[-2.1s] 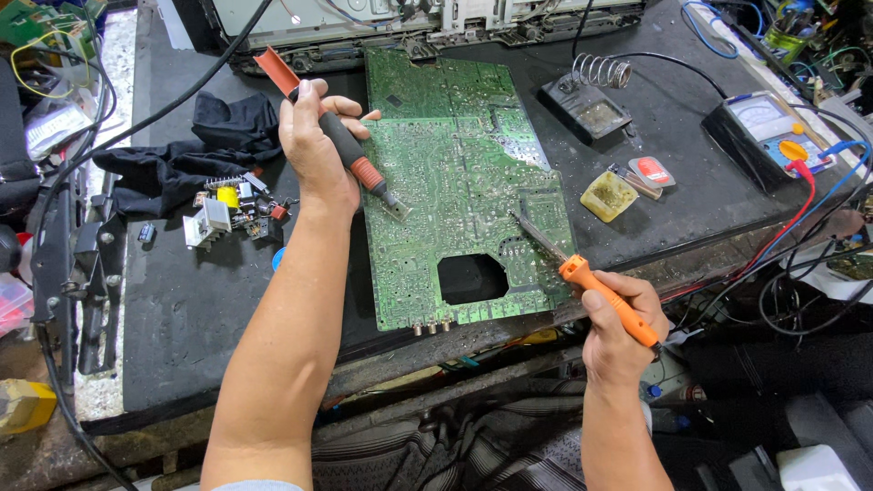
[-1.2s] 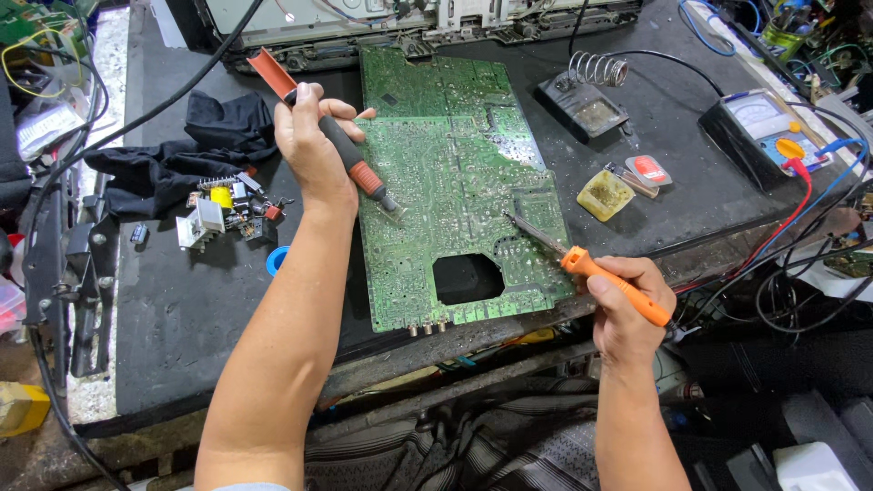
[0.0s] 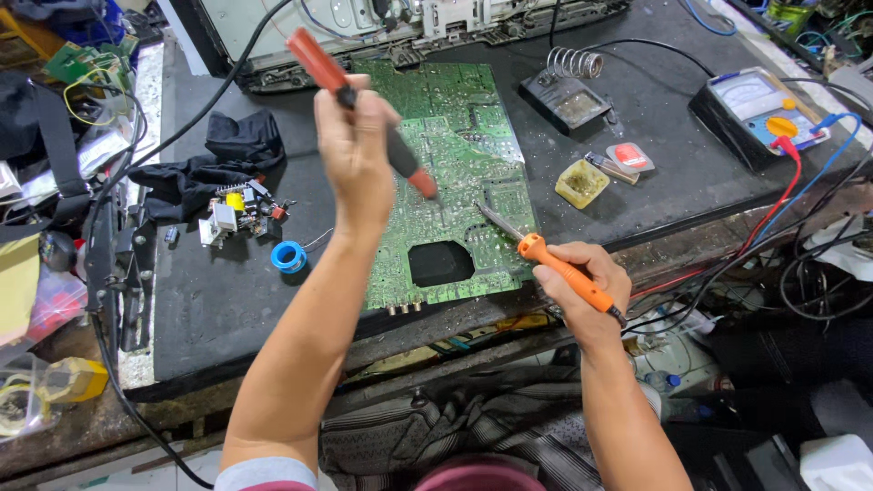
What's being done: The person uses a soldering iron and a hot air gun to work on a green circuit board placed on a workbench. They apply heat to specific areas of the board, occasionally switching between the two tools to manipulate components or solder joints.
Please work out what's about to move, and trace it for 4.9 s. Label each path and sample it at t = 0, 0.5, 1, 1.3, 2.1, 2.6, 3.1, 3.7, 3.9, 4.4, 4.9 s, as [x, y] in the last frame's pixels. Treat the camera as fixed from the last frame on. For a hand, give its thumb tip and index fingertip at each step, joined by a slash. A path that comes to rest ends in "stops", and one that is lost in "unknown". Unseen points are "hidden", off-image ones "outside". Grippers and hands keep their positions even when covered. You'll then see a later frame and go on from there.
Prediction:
orange soldering iron: [550, 261] [550, 255] [550, 253] [548, 257] [575, 264] [558, 258] [551, 254] [551, 256] [548, 258] stops
red and black desoldering pump: [368, 117] [433, 124] [436, 129] [434, 129] [493, 155] [379, 253] [297, 233] [323, 251] stops
left hand: [364, 96]/[369, 86] [455, 121]/[448, 104] [454, 127]/[456, 114] [453, 128]/[454, 116] [511, 180]/[499, 163] [307, 222]/[398, 271] [337, 217]/[324, 208] [350, 240]/[344, 220] [351, 244]/[346, 222] stops
right hand: [540, 270]/[552, 255] [540, 267]/[553, 247] [541, 264]/[555, 247] [540, 267]/[554, 252] [574, 274]/[591, 260] [556, 269]/[569, 253] [546, 264]/[561, 248] [548, 266]/[562, 250] [545, 267]/[561, 252] [544, 269]/[563, 253] [539, 271]/[557, 256]

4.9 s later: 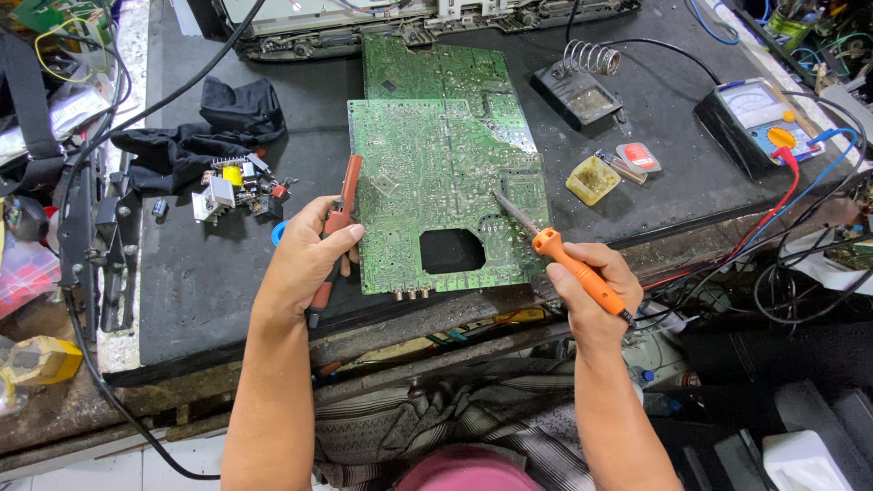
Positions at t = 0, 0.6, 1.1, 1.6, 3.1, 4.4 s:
orange soldering iron: [561, 254] [557, 258] [559, 237] [563, 185] [560, 232] [557, 241]
right hand: [555, 264]/[574, 250] [545, 271]/[555, 254] [552, 254]/[549, 229] [548, 196]/[550, 175] [560, 236]/[571, 223] [549, 251]/[564, 233]

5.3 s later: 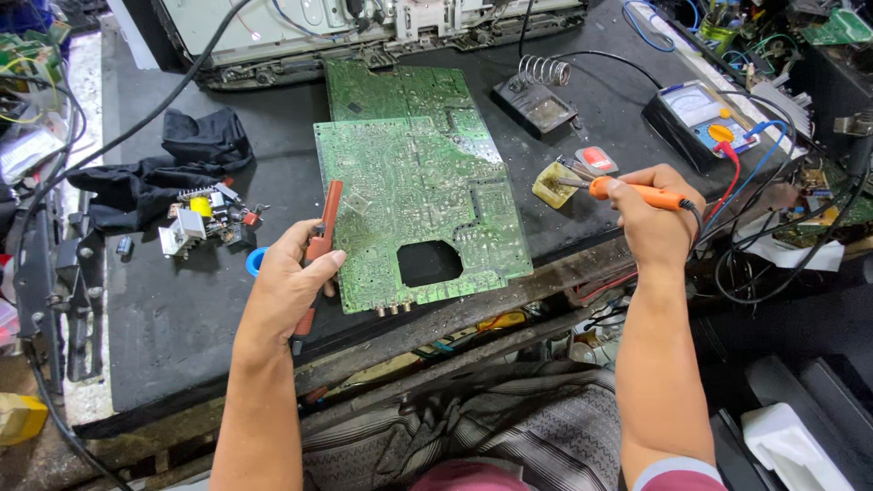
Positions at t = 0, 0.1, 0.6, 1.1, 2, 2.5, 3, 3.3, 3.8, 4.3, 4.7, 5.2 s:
orange soldering iron: [621, 191] [613, 191] [592, 225] [536, 239] [531, 247] [528, 248] [520, 258] [516, 262] [520, 259] [512, 260] [501, 265] [521, 256]
right hand: [615, 181]/[618, 189] [608, 184]/[612, 189] [593, 229]/[601, 220] [542, 244]/[549, 234] [531, 256]/[545, 241] [530, 253]/[542, 242] [520, 266]/[535, 252] [507, 272]/[527, 256] [512, 273]/[531, 258] [506, 272]/[506, 259] [498, 279]/[492, 272] [517, 268]/[511, 258]

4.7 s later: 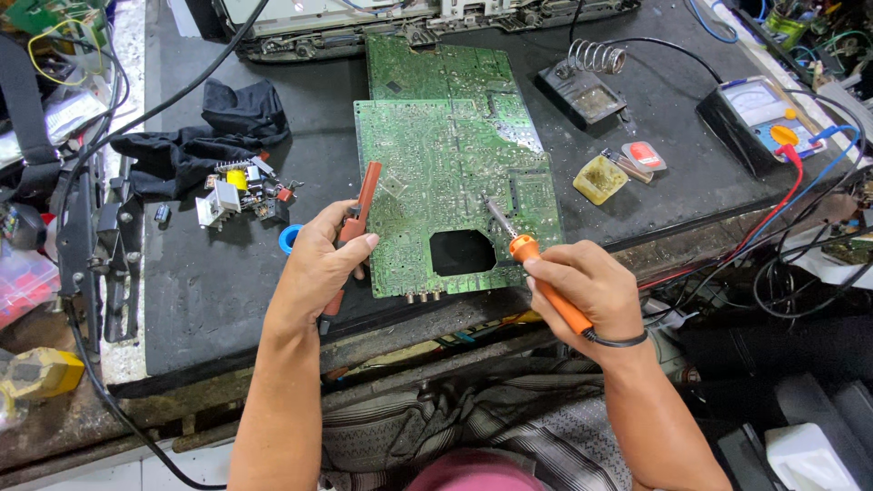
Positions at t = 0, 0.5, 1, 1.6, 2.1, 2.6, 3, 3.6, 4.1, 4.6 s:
orange soldering iron: [537, 266] [560, 258] [573, 239] [570, 238] [573, 226] [582, 195] [570, 238] [569, 249] [557, 262] [560, 262]
red and black desoldering pump: [349, 239] [348, 239] [346, 243] [342, 239] [344, 239] [344, 239] [339, 237] [433, 140] [460, 105] [452, 111]
left hand: [371, 238]/[369, 207] [369, 237]/[368, 206] [370, 240]/[367, 208] [360, 230]/[354, 201] [365, 240]/[357, 207] [364, 238]/[357, 205] [360, 232]/[344, 198] [454, 139]/[437, 110] [477, 100]/[465, 78] [477, 112]/[450, 83]
right hand: [533, 280]/[528, 273] [554, 270]/[549, 259] [572, 250]/[582, 235] [567, 249]/[578, 231] [574, 243]/[582, 220] [586, 213]/[588, 183] [557, 261]/[566, 227] [560, 265]/[560, 247] [545, 279]/[543, 266] [549, 279]/[546, 266]

